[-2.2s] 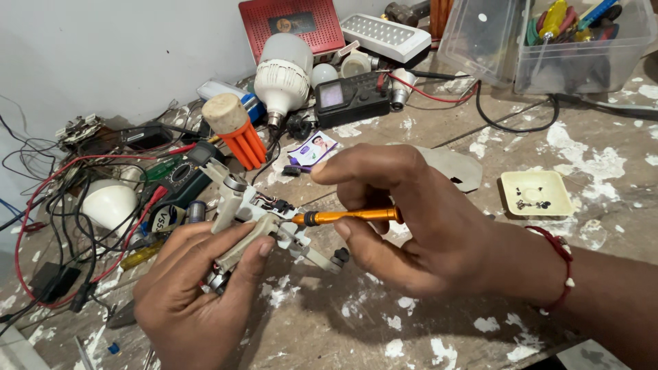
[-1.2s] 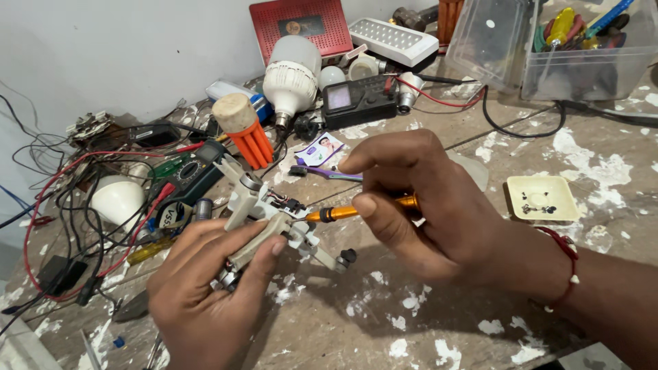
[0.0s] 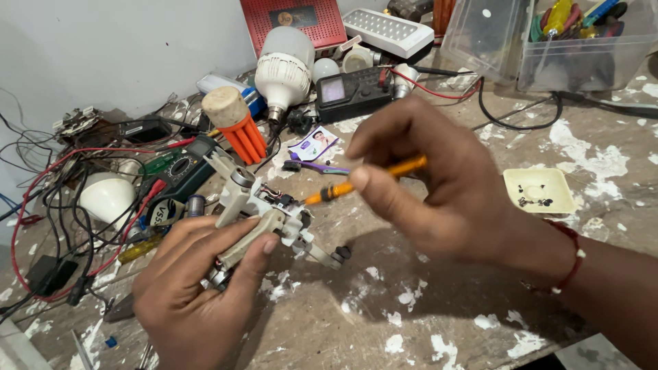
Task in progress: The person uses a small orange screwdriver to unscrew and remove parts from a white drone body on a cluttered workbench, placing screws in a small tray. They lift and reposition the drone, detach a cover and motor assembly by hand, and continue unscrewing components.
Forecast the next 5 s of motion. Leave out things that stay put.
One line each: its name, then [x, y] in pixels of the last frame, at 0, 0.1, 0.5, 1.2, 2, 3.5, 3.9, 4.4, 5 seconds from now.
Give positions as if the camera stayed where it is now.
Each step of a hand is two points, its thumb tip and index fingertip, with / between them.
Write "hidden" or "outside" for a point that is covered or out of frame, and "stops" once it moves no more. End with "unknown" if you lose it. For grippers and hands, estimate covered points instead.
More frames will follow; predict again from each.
small orange screwdriver: [360, 182] [366, 145] [380, 138] [363, 215] [399, 164] [359, 172] [351, 187] [375, 176] [397, 192]
white drone body: [269, 216] [269, 215] [282, 213] [284, 209] [276, 215] [268, 219] [267, 217] [270, 211] [279, 213]
left hand: [272, 237]/[249, 218] [274, 236]/[252, 217] [295, 237]/[272, 217] [316, 239]/[288, 216] [302, 242]/[274, 222] [295, 243]/[266, 217] [290, 245]/[263, 219] [295, 233]/[267, 219] [303, 237]/[281, 222]
right hand: [355, 173]/[358, 154] [369, 145]/[370, 133] [351, 163]/[356, 176] [329, 220]/[329, 202] [428, 136]/[384, 144] [371, 172]/[363, 163] [350, 200]/[339, 180] [377, 178]/[375, 157] [397, 197]/[386, 184]

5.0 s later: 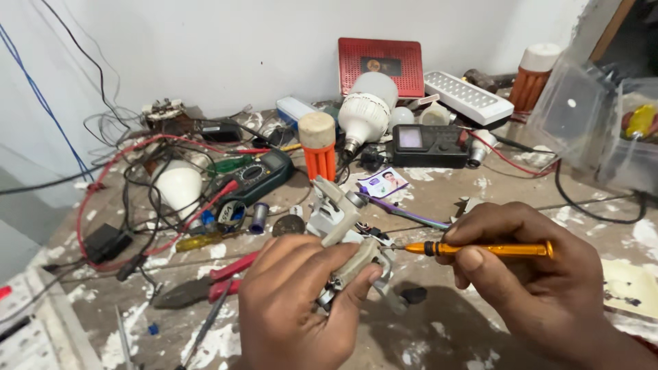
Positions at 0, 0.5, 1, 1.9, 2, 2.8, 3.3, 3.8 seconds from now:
small orange screwdriver: [469, 250] [440, 259] [437, 275] [426, 257] [424, 255] [455, 276] [464, 260] [452, 253]
white drone body: [352, 242] [341, 251] [337, 253] [326, 245] [327, 246] [343, 269] [353, 272] [342, 270]
left hand: [370, 271]/[353, 251] [352, 271]/[334, 252] [346, 277]/[329, 254] [330, 267]/[313, 241] [330, 269]/[311, 243] [347, 298]/[330, 271] [361, 304]/[339, 277] [347, 305]/[330, 276]
right hand: [469, 255]/[457, 239] [446, 276]/[432, 262] [425, 284]/[397, 285] [424, 260]/[407, 256] [423, 260]/[408, 255] [444, 287]/[436, 278] [458, 289]/[451, 270] [445, 270]/[434, 242]

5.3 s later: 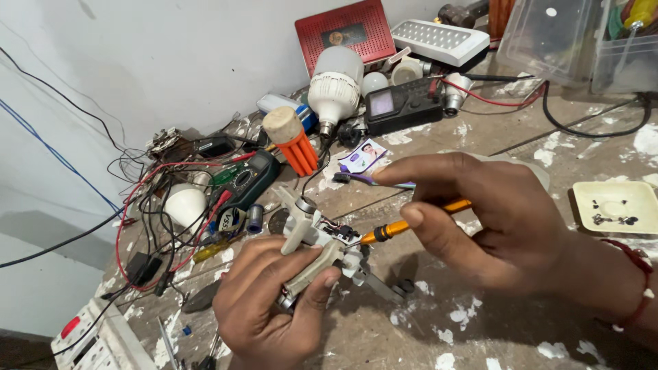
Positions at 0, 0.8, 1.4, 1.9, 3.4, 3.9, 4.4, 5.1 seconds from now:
small orange screwdriver: [405, 225] [409, 221] [411, 233] [403, 231] [400, 228] [394, 245] [368, 249] [375, 247]
right hand: [414, 218]/[388, 173] [421, 225]/[390, 170] [407, 242]/[383, 190] [405, 248]/[372, 208] [405, 220]/[381, 185] [409, 256]/[378, 227] [399, 249]/[372, 225] [392, 260]/[367, 223]

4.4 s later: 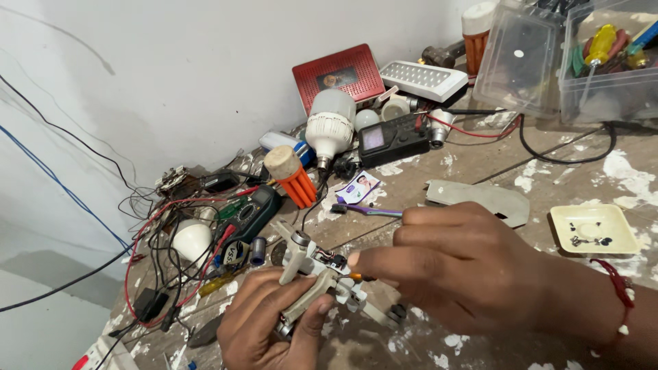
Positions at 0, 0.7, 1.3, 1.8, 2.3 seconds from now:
small orange screwdriver: [362, 276] [367, 274] [384, 266] [387, 257] [396, 247]
right hand: [392, 275]/[363, 254] [385, 286]/[358, 253] [380, 297]/[354, 242] [385, 276]/[356, 234] [411, 252]/[381, 212]

